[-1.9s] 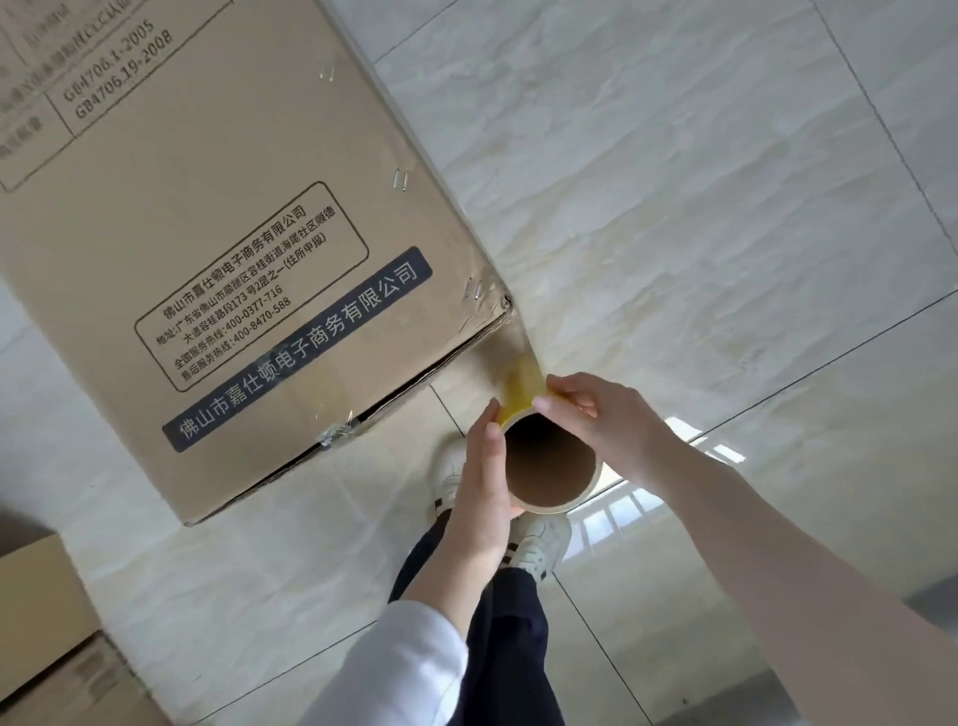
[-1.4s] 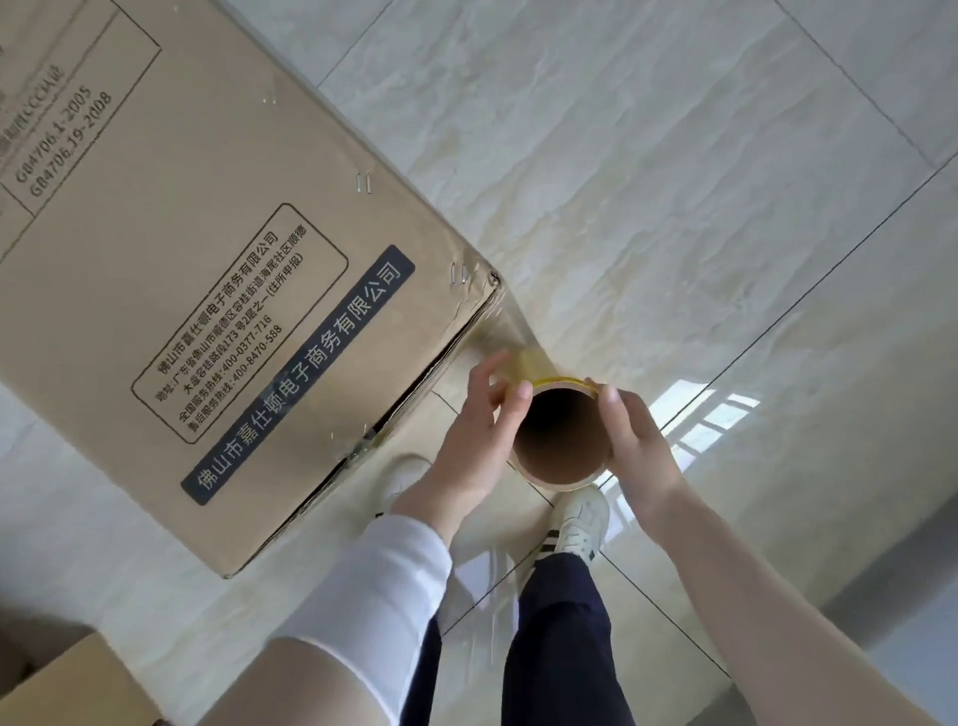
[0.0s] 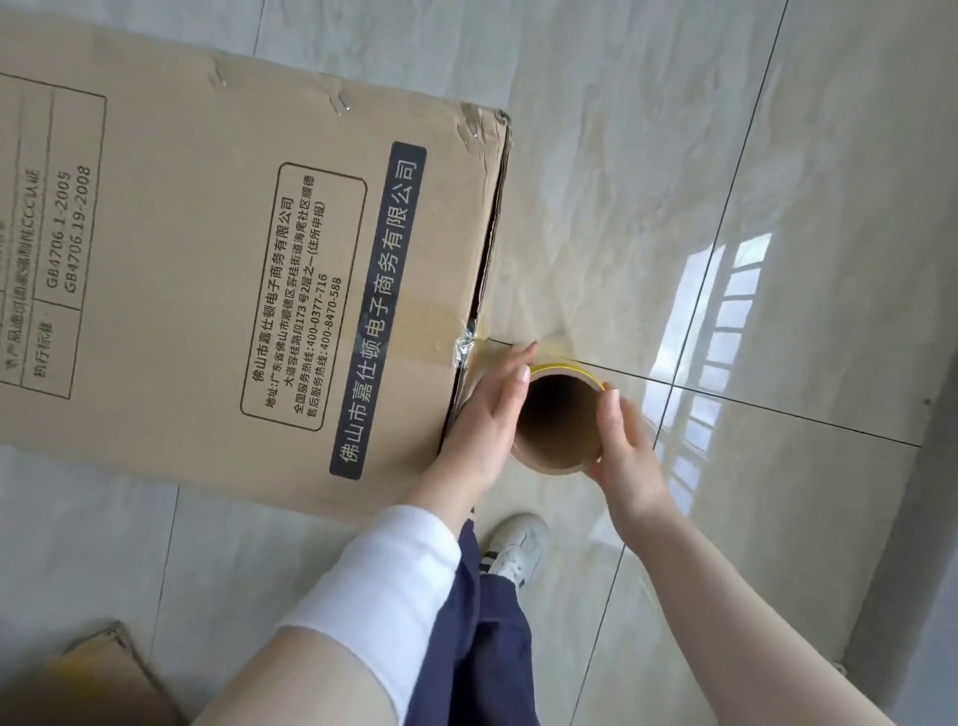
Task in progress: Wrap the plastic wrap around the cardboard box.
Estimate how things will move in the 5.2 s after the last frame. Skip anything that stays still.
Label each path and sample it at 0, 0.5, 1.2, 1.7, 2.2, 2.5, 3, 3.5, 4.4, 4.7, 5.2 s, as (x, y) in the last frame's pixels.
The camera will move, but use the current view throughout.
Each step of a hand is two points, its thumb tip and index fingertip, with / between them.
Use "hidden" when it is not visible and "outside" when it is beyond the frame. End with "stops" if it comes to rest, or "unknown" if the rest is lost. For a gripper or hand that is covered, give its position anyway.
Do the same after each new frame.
yellow plastic wrap roll: (558, 415) (537, 480) (499, 541) (465, 558) (445, 573) (446, 572) (383, 596) (339, 595) (202, 590) (201, 568) (123, 568)
left hand: (527, 364)/(537, 343) (488, 462)/(493, 453) (469, 527)/(468, 526) (430, 526)/(437, 512) (408, 554)/(419, 554) (429, 523)/(434, 500) (355, 565)/(367, 556) (319, 574)/(359, 527) (171, 583)/(237, 525) (218, 552)/(237, 499) (90, 546)/(161, 506)
right hand: (599, 379)/(584, 375) (533, 436)/(547, 406) (499, 511)/(521, 475) (513, 530)/(500, 505) (456, 527)/(483, 520) (490, 561)/(483, 517) (409, 568)/(416, 552) (386, 605)/(381, 581) (242, 590)/(235, 574) (229, 563)/(241, 545) (172, 547)/(207, 538)

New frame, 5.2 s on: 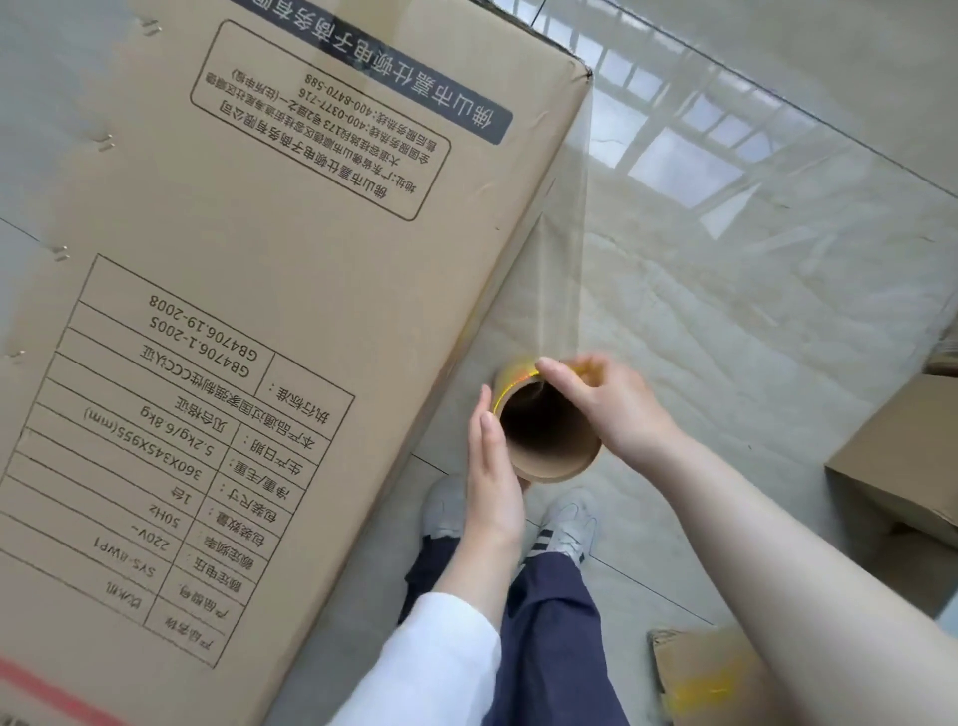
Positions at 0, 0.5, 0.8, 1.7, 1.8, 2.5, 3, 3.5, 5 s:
yellow plastic wrap roll: (543, 419) (543, 435) (506, 515) (458, 575) (460, 577) (416, 662) (420, 646) (391, 711) outside
left hand: (497, 393)/(494, 377) (524, 389)/(531, 368) (466, 504)/(474, 466) (435, 532)/(427, 521) (442, 529)/(454, 493) (352, 662)/(392, 599) (405, 631)/(442, 558) (347, 693)/(359, 671) outside
right hand: (535, 357)/(548, 367) (594, 401)/(551, 409) (511, 457)/(527, 459) (466, 526)/(466, 511) (502, 549)/(480, 542) (432, 615)/(462, 571) (444, 670)/(468, 597) (389, 686)/(412, 653) outside

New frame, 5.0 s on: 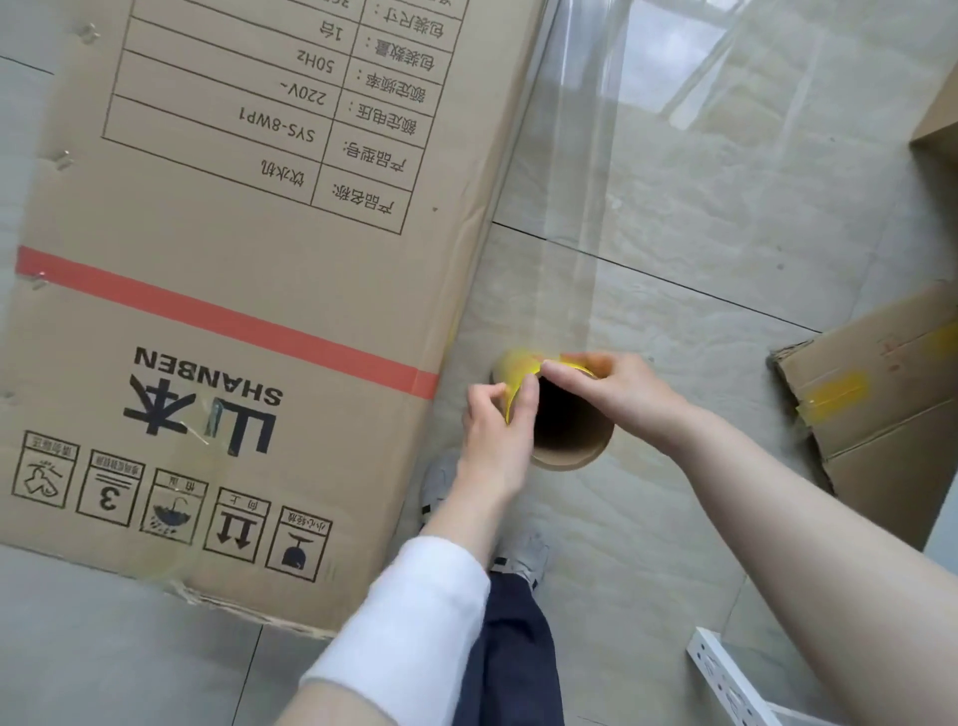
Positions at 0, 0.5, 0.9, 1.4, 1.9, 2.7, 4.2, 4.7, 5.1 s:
yellow plastic wrap roll: (552, 407) (537, 440) (519, 485) (500, 555) (499, 560) (453, 663) (285, 704) (240, 699) (194, 692)
left hand: (522, 374)/(513, 384) (506, 416)/(511, 382) (497, 430)/(487, 396) (459, 536)/(460, 503) (468, 510)/(473, 494) (417, 666)/(434, 579) (263, 695)/(310, 624) (244, 700)/(303, 622) (179, 679)/(201, 640)
right hand: (539, 361)/(541, 375) (570, 402)/(542, 431) (517, 438)/(510, 422) (513, 517)/(500, 521) (544, 552)/(507, 543) (485, 663)/(486, 591) (309, 703)/(345, 647) (264, 708)/(316, 637) (234, 703)/(261, 671)

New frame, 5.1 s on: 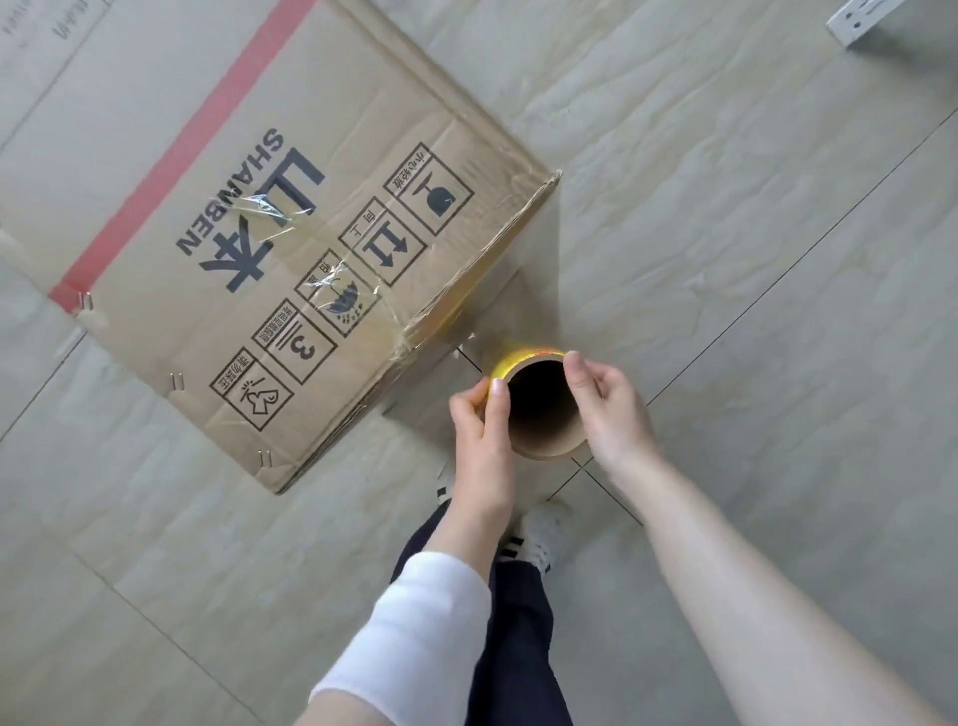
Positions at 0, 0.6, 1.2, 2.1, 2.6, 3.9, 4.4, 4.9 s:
yellow plastic wrap roll: (539, 398) (513, 446) (437, 458) (410, 513) (324, 550) (172, 544) (145, 526) (73, 500)
left hand: (504, 373)/(500, 384) (477, 406)/(493, 384) (399, 421)/(417, 426) (418, 471)/(436, 438) (304, 531)/(334, 496) (138, 533)/(204, 492) (147, 507)/(216, 483) (86, 481)/(154, 449)
right hand: (563, 351)/(567, 358) (559, 426)/(561, 401) (466, 430)/(471, 404) (442, 485)/(453, 448) (336, 516)/(373, 503) (207, 524)/(241, 503) (167, 571)/(215, 517) (95, 487)/(164, 478)

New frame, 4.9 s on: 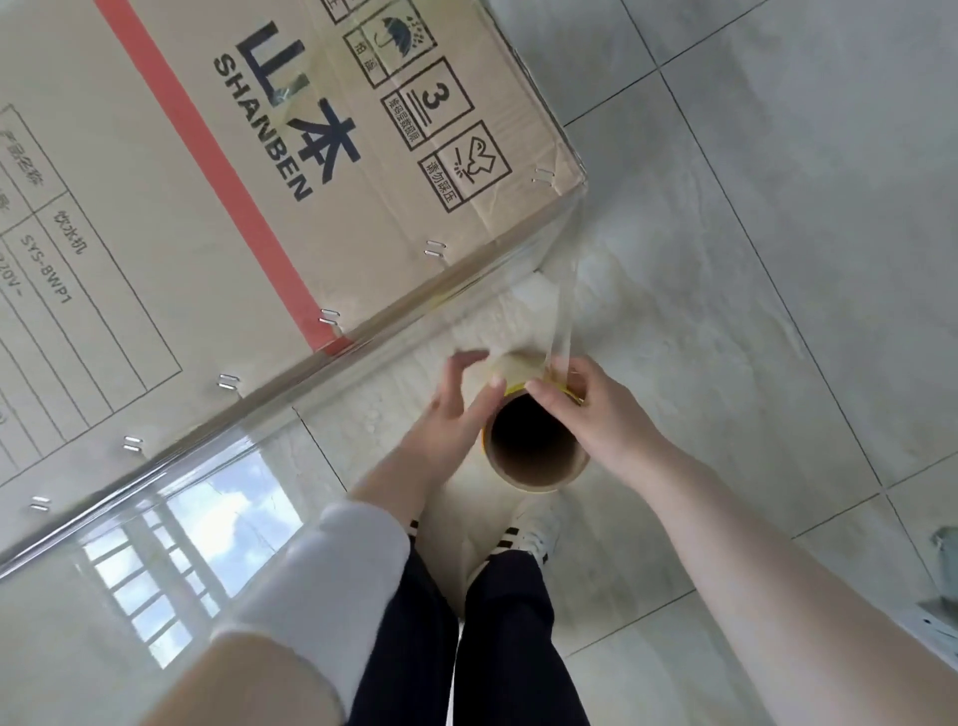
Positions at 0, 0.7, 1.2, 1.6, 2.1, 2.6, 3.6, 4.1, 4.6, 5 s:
yellow plastic wrap roll: (531, 425) (442, 482) (405, 506) (345, 510) (289, 545) (273, 527) (201, 561) (150, 595) (143, 612) (79, 620)
left hand: (513, 365)/(503, 350) (397, 459)/(410, 464) (381, 451)/(409, 433) (329, 455)/(329, 444) (234, 509)/(275, 484) (233, 492)/(273, 470) (153, 529)/(193, 504) (95, 604)/(120, 595) (79, 605)/(129, 562) (18, 641)/(55, 629)
right hand: (523, 376)/(537, 364) (434, 442)/(469, 435) (434, 479)/(428, 480) (361, 469)/(361, 478) (287, 503)/(318, 525) (290, 516)/(305, 493) (214, 565)/(217, 551) (129, 564)/(204, 522) (155, 601)/(183, 579) (52, 586)/(139, 560)

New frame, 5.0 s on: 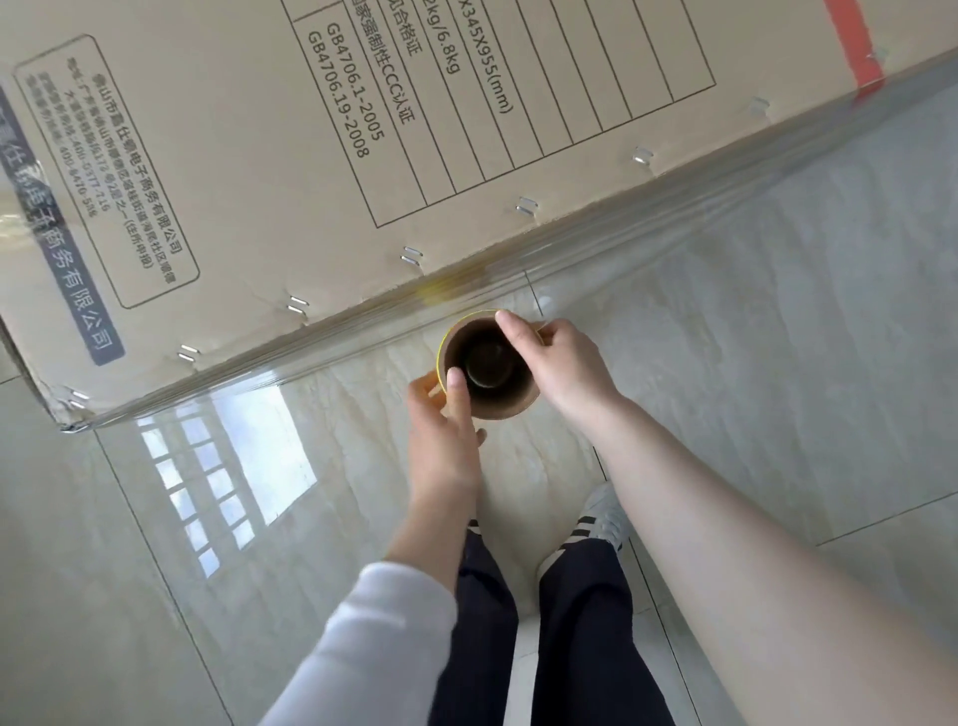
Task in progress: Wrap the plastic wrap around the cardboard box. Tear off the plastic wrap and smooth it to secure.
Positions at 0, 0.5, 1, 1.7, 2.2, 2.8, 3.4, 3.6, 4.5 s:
yellow plastic wrap roll: (488, 364) (503, 388) (434, 363) (471, 371) (465, 378) (474, 405) (500, 471) (494, 462) (470, 440)
left hand: (451, 362)/(451, 373) (462, 342)/(472, 338) (367, 341)/(402, 339) (450, 316)/(447, 303) (428, 299)/(429, 286) (505, 393)/(465, 314) (529, 454)/(505, 357) (526, 471)/(509, 360) (480, 419)/(391, 357)
right hand: (498, 308)/(517, 329) (545, 367)/(514, 375) (454, 324)/(469, 380) (498, 328)/(486, 344) (478, 345)/(474, 335) (484, 350)/(486, 338) (506, 391)/(516, 405) (510, 392)/(514, 395) (467, 473)/(457, 382)

